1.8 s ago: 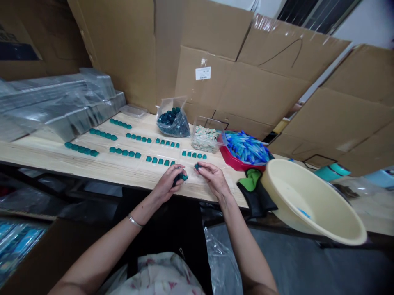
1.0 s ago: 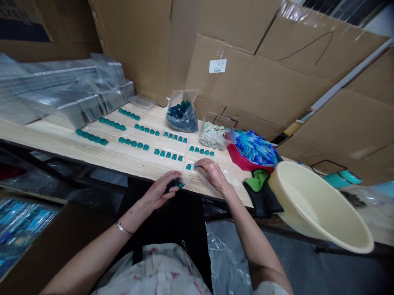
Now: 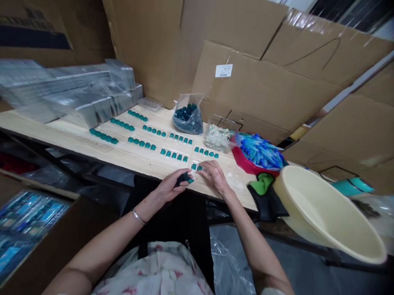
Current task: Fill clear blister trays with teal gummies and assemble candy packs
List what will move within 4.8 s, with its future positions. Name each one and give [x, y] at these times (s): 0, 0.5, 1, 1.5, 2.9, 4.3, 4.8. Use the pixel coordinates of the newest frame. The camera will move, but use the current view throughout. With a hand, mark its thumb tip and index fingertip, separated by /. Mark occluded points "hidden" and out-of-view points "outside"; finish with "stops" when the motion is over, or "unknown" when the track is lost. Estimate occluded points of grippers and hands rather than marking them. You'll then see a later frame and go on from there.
handful of teal gummies: [184, 179] [187, 167] [195, 174] [206, 175] [224, 181] [190, 178] [195, 175]
teal gummy: hidden [197, 167] [204, 169] [217, 170] [236, 178] [206, 170] hidden
left hand: [187, 170]/[190, 170] [191, 160]/[192, 160] [203, 167]/[202, 168] [215, 171]/[214, 171] [231, 178]/[230, 179] [193, 168]/[201, 171] [199, 163]/[204, 167]
right hand: [198, 171]/[198, 167] [201, 169]/[203, 165] [207, 171]/[208, 168] [256, 180]/[253, 173] unknown

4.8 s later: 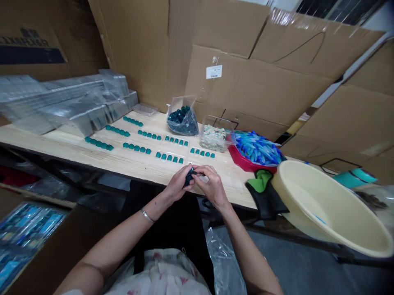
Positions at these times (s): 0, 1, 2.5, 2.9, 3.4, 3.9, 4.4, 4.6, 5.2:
handful of teal gummies: [189, 177] [194, 172] hidden hidden [190, 173] [192, 174] [191, 168] [194, 170] [195, 170]
left hand: [192, 165]/[198, 168] [202, 172]/[202, 171] [197, 178]/[199, 177] [195, 180]/[196, 183] [192, 162]/[198, 168] [196, 165]/[200, 168] [199, 166]/[199, 167] [205, 169]/[202, 170] [205, 170]/[202, 170]
right hand: [195, 176]/[194, 172] [207, 171]/[206, 167] [214, 173]/[212, 173] [211, 173]/[206, 172] [204, 173]/[202, 169] [198, 176]/[198, 172] [207, 171]/[208, 166] stops

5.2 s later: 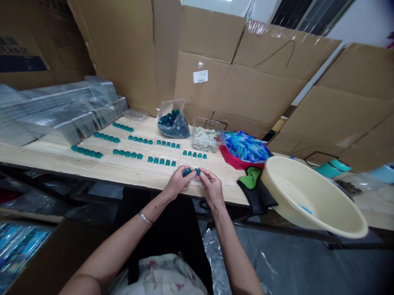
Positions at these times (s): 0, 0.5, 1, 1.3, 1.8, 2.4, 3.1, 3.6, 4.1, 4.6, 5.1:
handful of teal gummies: [187, 172] [189, 175] [189, 181] hidden hidden hidden [188, 182] [196, 179] stops
teal gummy: [198, 172] [197, 175] [209, 174] [206, 174] [206, 173] [206, 173] hidden hidden hidden [208, 173] [208, 173]
teal gummy: hidden hidden hidden hidden hidden hidden [199, 173] [205, 174] [207, 177] [227, 164] [224, 164]
left hand: [196, 171]/[194, 171] [195, 176]/[197, 174] [195, 182]/[197, 182] [192, 184]/[195, 185] [193, 183]/[194, 185] [196, 182]/[196, 183] [197, 171]/[201, 172] [203, 178]/[206, 171] [203, 178]/[205, 176] [204, 184]/[204, 185] [200, 167]/[207, 174]
right hand: [201, 174]/[200, 169] [200, 176]/[199, 172] [212, 177]/[209, 175] [210, 175]/[206, 174] [210, 176]/[205, 175] [209, 178]/[204, 176] [201, 177]/[199, 169] [205, 178]/[205, 173] [208, 179]/[206, 174] [230, 164]/[226, 163] [225, 164]/[224, 162]

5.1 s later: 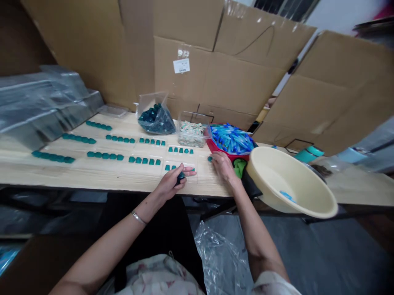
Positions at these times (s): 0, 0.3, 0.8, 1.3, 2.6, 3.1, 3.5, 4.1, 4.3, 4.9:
teal gummy: hidden [180, 174] [186, 171] [190, 175] [210, 164] stops
teal gummy: hidden hidden hidden hidden hidden [188, 167] [188, 169] [188, 171] [189, 173] [212, 168]
left hand: [184, 164]/[192, 171] [180, 162]/[187, 171] [184, 167]/[188, 170] [187, 177]/[191, 171] [176, 163]/[187, 168] [188, 171]/[187, 168] [185, 173]/[188, 168] [187, 174]/[190, 170] [185, 175]/[191, 171] [193, 186]/[196, 185]
right hand: [211, 159]/[209, 157] [182, 179]/[178, 172] [188, 172]/[188, 167] [196, 174]/[196, 172] [178, 180]/[174, 174] [190, 167]/[190, 165] [189, 172]/[187, 166] [193, 174]/[186, 167] [192, 177]/[188, 171] [216, 168]/[212, 166]

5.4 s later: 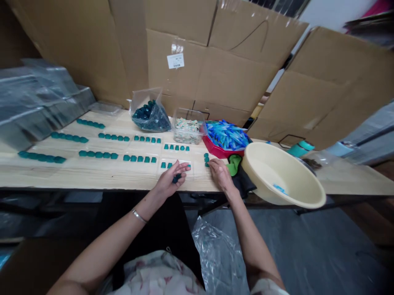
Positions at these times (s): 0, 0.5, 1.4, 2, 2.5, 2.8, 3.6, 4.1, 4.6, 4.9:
teal gummy: hidden [179, 171] [210, 169] stops
teal gummy: hidden hidden hidden hidden [176, 181] [185, 174] [209, 173] [209, 174] stops
left hand: [180, 162]/[188, 166] [175, 159]/[187, 162] [192, 178]/[191, 178] [189, 175]/[191, 176] [177, 162]/[186, 165] [177, 163]/[184, 165] [184, 181]/[187, 181] [184, 180]/[186, 181] [185, 180]/[187, 180] [158, 157]/[169, 157]
right hand: [210, 166]/[205, 164] [181, 175]/[176, 169] [214, 172]/[209, 169] [208, 170]/[206, 172] [178, 185]/[174, 178] [188, 179]/[187, 172] [213, 176]/[207, 175] [212, 177]/[205, 177] [210, 183]/[203, 182] [206, 175]/[204, 174]

